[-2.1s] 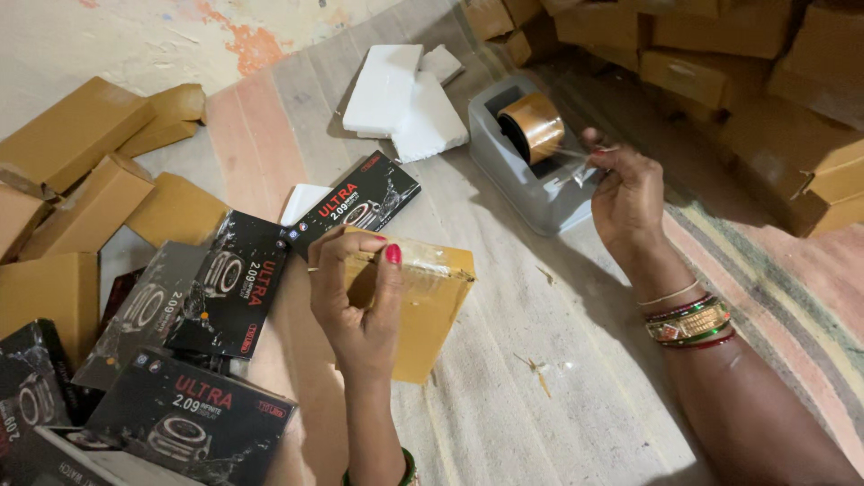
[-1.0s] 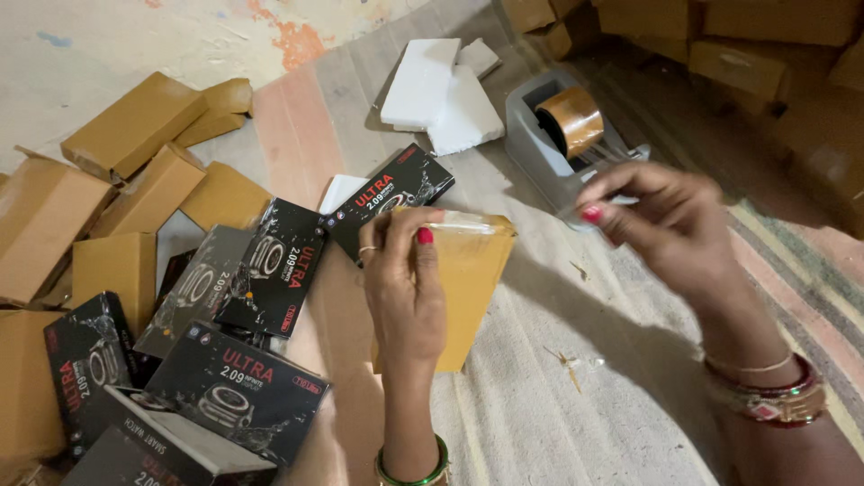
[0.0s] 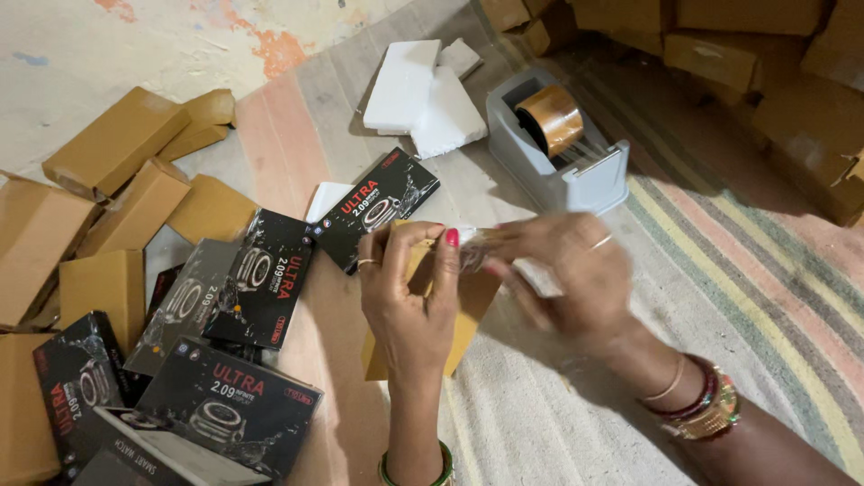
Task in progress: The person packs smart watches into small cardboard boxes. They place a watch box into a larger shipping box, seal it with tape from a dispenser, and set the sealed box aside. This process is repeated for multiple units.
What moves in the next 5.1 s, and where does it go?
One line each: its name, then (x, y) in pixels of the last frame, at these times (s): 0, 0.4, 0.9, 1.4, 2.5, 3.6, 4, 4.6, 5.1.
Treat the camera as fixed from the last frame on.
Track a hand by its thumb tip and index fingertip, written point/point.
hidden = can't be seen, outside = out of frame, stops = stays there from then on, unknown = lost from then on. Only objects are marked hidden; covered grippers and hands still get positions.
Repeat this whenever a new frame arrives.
small brown cardboard shipping box: (439, 297) (437, 296) (445, 275) (441, 272) (446, 285) (451, 289) (457, 289) (454, 290) (459, 275)
strip of clear tape: (470, 247) (451, 242) hidden hidden hidden hidden hidden hidden hidden
left hand: (446, 237)/(436, 229) (434, 231)/(433, 221) (416, 256)/(374, 227) (389, 280)/(389, 316) (397, 305)/(382, 307) (398, 300)/(359, 284) (412, 318)/(374, 291) (411, 294)/(396, 301) (369, 276)/(355, 275)
right hand: (485, 260)/(504, 228) (471, 254)/(452, 223) (499, 224)/(492, 202) (502, 218)/(495, 191) (452, 263)/(474, 209) (459, 277)/(455, 233) (435, 310)/(444, 243) (484, 258)/(497, 201) (504, 226)/(497, 217)

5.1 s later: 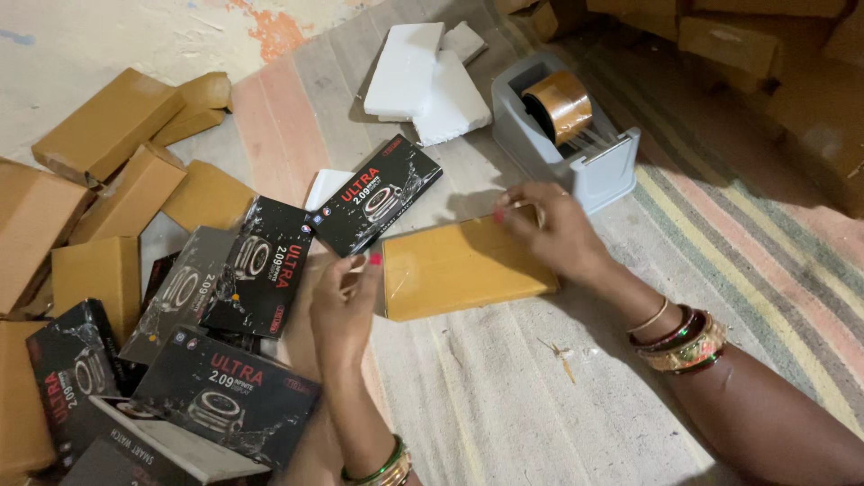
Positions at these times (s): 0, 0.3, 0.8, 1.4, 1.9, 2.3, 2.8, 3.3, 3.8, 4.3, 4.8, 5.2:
small brown cardboard shipping box: (467, 265) (458, 268) (462, 262) outside hidden hidden hidden hidden hidden hidden hidden hidden
black ULTRA smart watch box: (261, 267) (261, 267) (261, 267) (261, 267) (261, 267) (261, 267) (257, 269) (236, 228) (341, 187) stops
black ULTRA smart watch box: (180, 293) (180, 293) (180, 293) (180, 293) (180, 293) (180, 293) (180, 293) (180, 293) (181, 304) (139, 269) (232, 255) (398, 282)
black ULTRA smart watch box: (225, 398) (225, 398) (225, 398) (225, 398) (225, 398) (225, 398) (225, 398) (225, 398) (225, 398) (251, 406) (298, 368) (298, 368)
left hand: (375, 266)/(361, 264) (415, 272)/(389, 244) (402, 268)/(406, 285) outside (587, 27)/(529, 12) (323, 242)/(316, 253) (256, 308)/(273, 302) (273, 261)/(260, 254) (233, 298)/(146, 290) (210, 278)/(106, 251) (314, 286)/(280, 222) (400, 290)/(413, 256)
right hand: (513, 215)/(506, 206) (475, 260)/(490, 203) (517, 198)/(506, 186) (496, 205)/(492, 197) (497, 211)/(505, 206) (497, 225)/(497, 220) (500, 237)/(497, 228) (497, 245)/(494, 231) (498, 246)/(495, 231) (499, 247)/(493, 231) (497, 235)/(496, 234) (478, 288)/(449, 245)

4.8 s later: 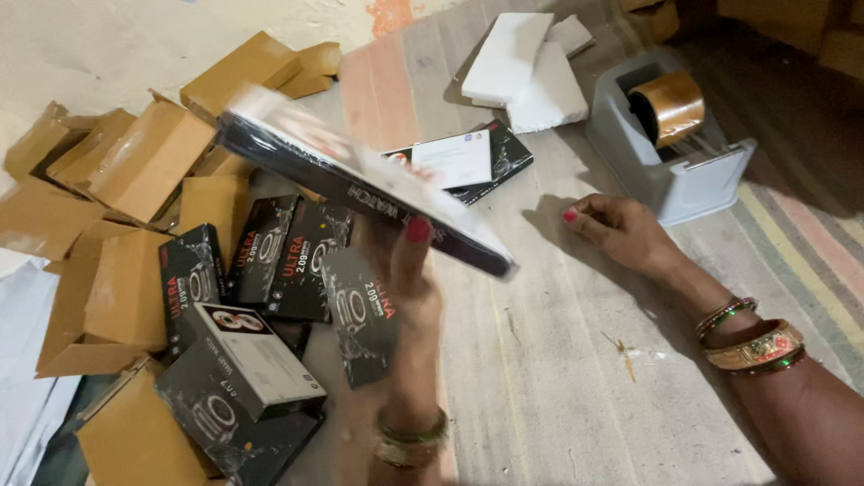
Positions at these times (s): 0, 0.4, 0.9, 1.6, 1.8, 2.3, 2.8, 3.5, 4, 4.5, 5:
small brown cardboard shipping box: (308, 155) (308, 155) (308, 155) (308, 155) (308, 155) (311, 140) (423, 247) (505, 291) (479, 309) stops
black ULTRA smart watch box: (365, 182) (476, 243) (499, 249) (531, 216) (564, 171) (565, 171) (632, 126) (585, 218) (606, 167) (628, 155) (623, 164)
left hand: (416, 225)/(390, 170) (476, 252)/(487, 227) (484, 245)/(484, 239) (466, 178)/(466, 156) (413, 179)/(372, 160) (329, 151)/(324, 144) (542, 222)/(538, 204) (581, 297)/(574, 270) (564, 257)/(536, 243) (552, 255)/(526, 248) (577, 277)/(517, 219)
right hand: (573, 220)/(570, 221) (555, 257)/(530, 217) (534, 273)/(546, 217) (570, 265)/(527, 222) (600, 218)/(553, 200) (596, 216)/(558, 180) (647, 199)/(601, 151) (596, 224)/(612, 182) (627, 189)/(624, 175) (607, 208)/(638, 153) (608, 200)/(639, 165)

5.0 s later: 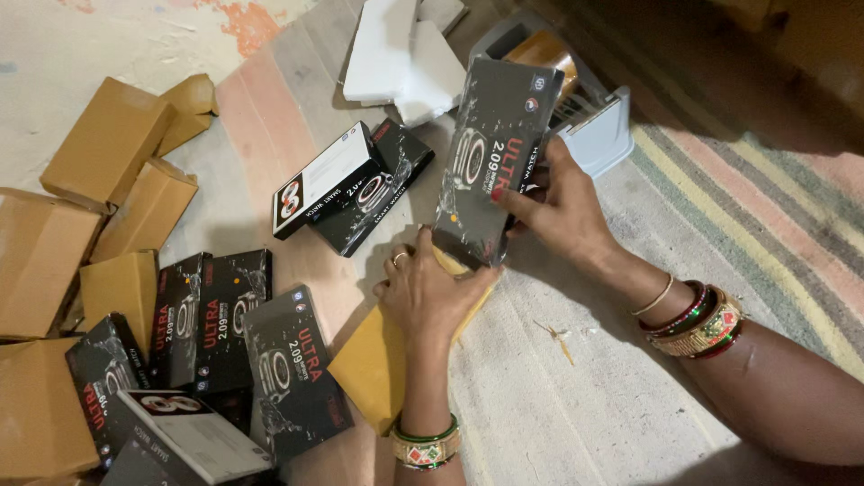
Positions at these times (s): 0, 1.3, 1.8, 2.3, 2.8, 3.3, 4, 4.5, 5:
small brown cardboard shipping box: (405, 337) (392, 339) (391, 332) (403, 317) (399, 327) (416, 320) (419, 309) (437, 336) (438, 326)
black ULTRA smart watch box: (495, 159) (467, 207) (431, 252) (440, 236) (453, 244) hidden hidden hidden hidden
left hand: (497, 277)/(425, 231) (469, 299)/(403, 229) (465, 292)/(384, 218) (485, 285)/(392, 203) (492, 285)/(396, 202) (498, 288)/(429, 220) (501, 266)/(419, 207) (463, 261)/(436, 223) (446, 266)/(421, 217)
right hand: (497, 196)/(520, 149) (487, 197)/(511, 147) (460, 255)/(442, 251) (473, 254)/(467, 236) (473, 255)/(472, 258) (486, 244)/(483, 215) (482, 236)/(482, 197) (482, 219)/(484, 218) (472, 232)/(478, 227)

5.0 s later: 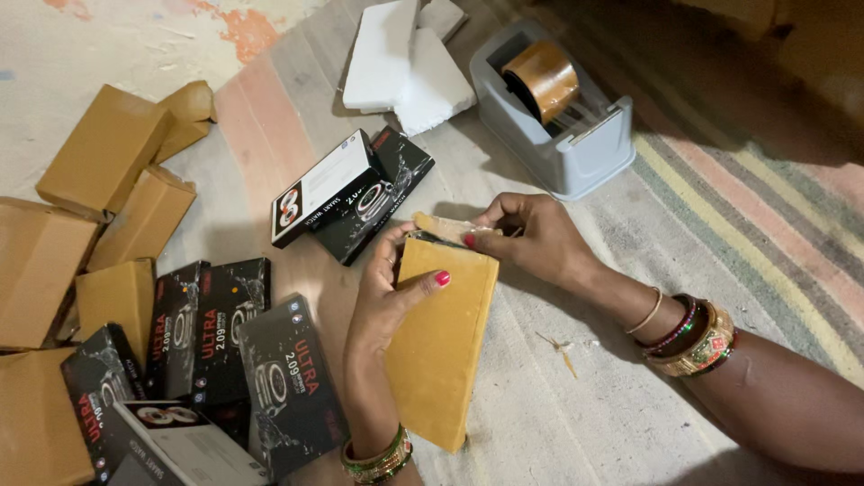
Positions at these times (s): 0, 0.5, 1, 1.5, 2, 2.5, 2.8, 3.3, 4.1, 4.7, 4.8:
small brown cardboard shipping box: (437, 337) (427, 343) (425, 351) (428, 348) (432, 348) (427, 351) (399, 373) (424, 383) (428, 381) (434, 372) (440, 364)
strip of clear tape: hidden hidden hidden hidden (580, 97) (577, 124) (630, 131) (505, 246) (443, 274) (442, 259) (447, 249)
left hand: (445, 274)/(419, 224) (439, 279)/(411, 227) (451, 293)/(436, 237) (460, 281)/(438, 243) (461, 280)/(444, 240) (458, 279)/(437, 237) (417, 296)/(383, 254) (459, 297)/(414, 267) (462, 295)/(415, 255) (466, 301)/(416, 236) (472, 293)/(416, 223)
right hand: (471, 240)/(477, 235) (466, 254)/(460, 247) (454, 293)/(453, 252) (563, 109)/(596, 90) (597, 74)/(602, 78) (603, 132)/(604, 131) (627, 154)/(641, 137) (526, 245)/(523, 239) (476, 269)/(491, 228) (460, 271)/(441, 255) (472, 262)/(457, 249)

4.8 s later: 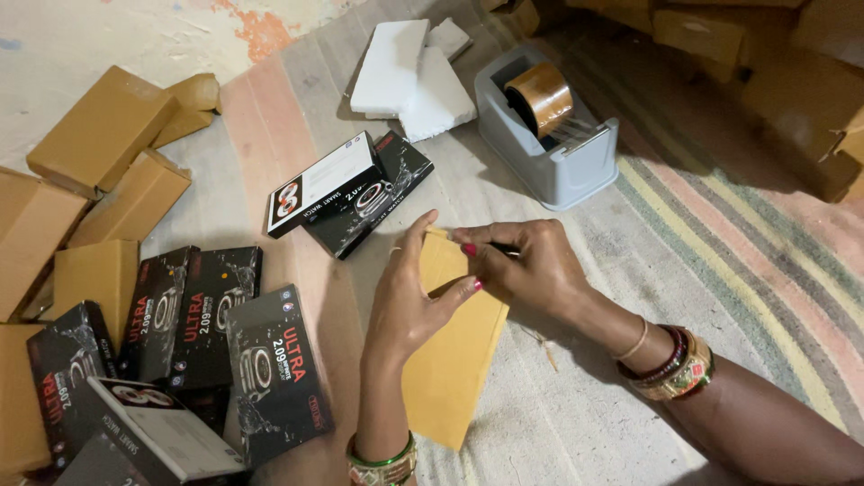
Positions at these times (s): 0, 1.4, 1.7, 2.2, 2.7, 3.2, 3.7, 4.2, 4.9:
small brown cardboard shipping box: (445, 340) (450, 312) (445, 311) (448, 312) (441, 309) (438, 309) (437, 307) (416, 253) (410, 263)
left hand: (476, 281)/(429, 213) (453, 323)/(448, 292) (438, 252)/(429, 250) (407, 239)/(419, 235) (421, 255)/(415, 265) (378, 302)/(356, 288) (380, 315)/(348, 302) (399, 284)/(359, 257) (437, 264)/(408, 230)
right hand: (477, 254)/(463, 242) (521, 196)/(500, 202) (467, 256)/(471, 207) (418, 333)/(405, 271) (460, 257)/(467, 202) (467, 252)/(470, 202) (468, 242)/(473, 211) (471, 236)/(462, 220) (443, 265)/(430, 221)

